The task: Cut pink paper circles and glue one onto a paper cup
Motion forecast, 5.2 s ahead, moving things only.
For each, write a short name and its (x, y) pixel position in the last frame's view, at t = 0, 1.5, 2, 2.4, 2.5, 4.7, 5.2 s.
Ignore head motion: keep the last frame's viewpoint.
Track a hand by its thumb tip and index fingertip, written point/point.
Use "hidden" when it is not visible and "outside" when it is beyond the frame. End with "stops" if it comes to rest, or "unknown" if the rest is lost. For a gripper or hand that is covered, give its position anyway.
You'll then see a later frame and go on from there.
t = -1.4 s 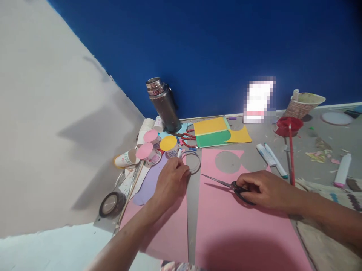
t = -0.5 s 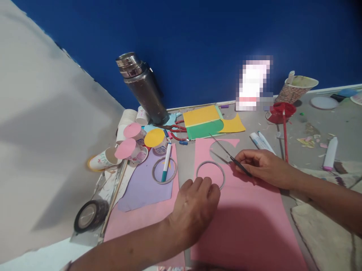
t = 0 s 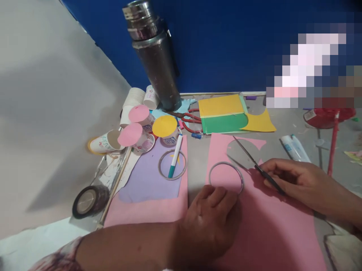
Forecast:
black-handled scissors: (260, 170) hidden hidden (261, 190) (255, 193) (260, 161) (260, 161)
white marker with teal end: (301, 150) (301, 150) (301, 150) (301, 150) (301, 150) (302, 158) outside
left hand: (233, 210)/(235, 215) (233, 203)/(238, 203) (233, 205)/(235, 209) (231, 207)/(237, 209) (231, 206)/(240, 205) (221, 200)/(241, 192) (228, 206)/(235, 206)

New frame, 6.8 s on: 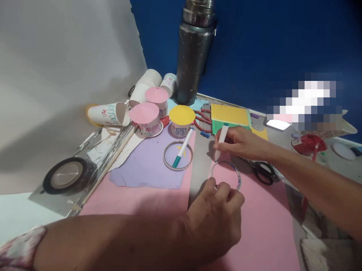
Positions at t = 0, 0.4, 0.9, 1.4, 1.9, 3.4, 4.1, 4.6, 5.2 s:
silver metal bangle: (226, 177) (226, 177) (229, 175) (233, 176) (237, 178) (236, 181) (236, 184) (231, 188) (225, 191)
white marker with teal end: (221, 142) (242, 145) (250, 142) (259, 154) (274, 180) (321, 224) (262, 168) (206, 185) (200, 170)
left hand: (236, 219)/(230, 210) (237, 219)/(230, 205) (225, 209)/(230, 200) (218, 202)/(234, 194) (222, 195)/(232, 197) (228, 192)/(224, 197) (216, 216)/(227, 191) (227, 222)/(223, 205) (229, 222)/(229, 191)
right hand: (215, 147)/(218, 151) (233, 147)/(234, 152) (241, 146)/(242, 150) (249, 157)/(250, 161) (258, 180)/(259, 183) (293, 212)/(291, 215) (251, 178)/(262, 187) (213, 198)/(220, 196) (201, 181)/(212, 181)

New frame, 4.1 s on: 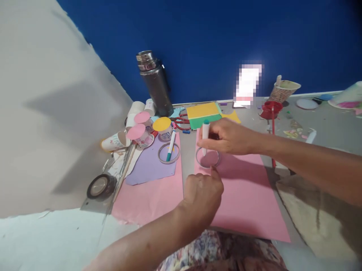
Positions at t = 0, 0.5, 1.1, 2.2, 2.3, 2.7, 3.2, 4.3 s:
silver metal bangle: (208, 157) (207, 160) (207, 165) (210, 162) (209, 161) (207, 158) (207, 157) (148, 157)
white marker with teal end: (205, 137) (188, 165) (181, 156) (178, 158) (178, 155) (184, 140) (208, 126) (254, 126)
left hand: (206, 186)/(212, 167) (217, 189)/(214, 179) (219, 188)/(214, 167) (222, 192)/(215, 168) (222, 191)/(214, 168) (225, 188)/(213, 168) (220, 188)/(210, 167) (184, 175)/(181, 171)
right hand: (200, 145)/(211, 148) (194, 171)/(201, 170) (184, 163)/(193, 161) (182, 165)/(191, 164) (181, 161)/(190, 160) (184, 146)/(192, 145) (203, 130)/(212, 134) (264, 135)/(253, 131)

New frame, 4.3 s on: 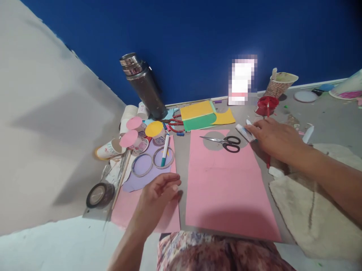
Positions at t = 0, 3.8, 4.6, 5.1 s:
black-handled scissors: (224, 142) hidden (219, 148) (221, 152)
white marker with teal end: (249, 125) (255, 131) stops
pink paper sheet with circular cutouts: (227, 184) (228, 169) (227, 171) (223, 171)
left hand: (176, 182)/(175, 176) (201, 134)/(200, 138) (201, 135)/(199, 139) (200, 135)/(197, 141)

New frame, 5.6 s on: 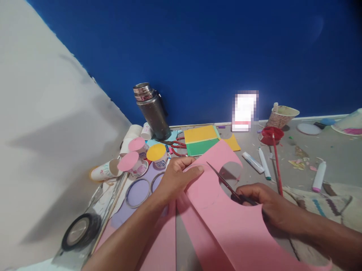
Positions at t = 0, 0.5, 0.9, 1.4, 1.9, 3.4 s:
black-handled scissors: (233, 192) (235, 196) (235, 198) (236, 201) (237, 203) (240, 210)
pink paper sheet with circular cutouts: (229, 216) (224, 218) (218, 220) (214, 223) (210, 227) (202, 238)
left hand: (207, 168)/(200, 177) (206, 169)/(201, 177) (205, 172)/(200, 180) (204, 174)/(201, 182) (206, 179)/(199, 187) (206, 192)/(194, 197)
right hand: (235, 211)/(246, 216) (235, 209)/(250, 216) (236, 216)/(250, 218) (239, 218)/(249, 222) (240, 220)/(249, 224) (239, 229)/(257, 229)

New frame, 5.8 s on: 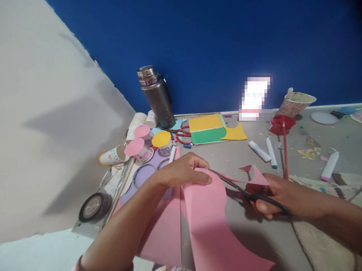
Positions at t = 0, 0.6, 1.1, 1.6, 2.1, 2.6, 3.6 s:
black-handled scissors: (249, 194) (249, 195) (249, 196) (250, 198) (252, 198) (252, 199) (273, 151)
pink paper sheet with circular cutouts: (209, 222) (207, 223) (206, 225) (204, 229) (205, 235) (208, 246) (229, 197)
pink paper offcut: (255, 177) (236, 171) (236, 171) (236, 171) (236, 171) (236, 171) hidden
left hand: (211, 182)/(197, 182) (212, 184)/(197, 182) (211, 187)/(193, 182) (210, 190)/(197, 189) (214, 193)/(195, 186) (219, 199)/(199, 192) unknown
right hand: (253, 209)/(252, 203) (255, 207)/(256, 210) (254, 210)/(262, 214) (253, 216)/(266, 216) (258, 213)/(266, 217) (257, 216)/(266, 214) (259, 166)/(259, 157)

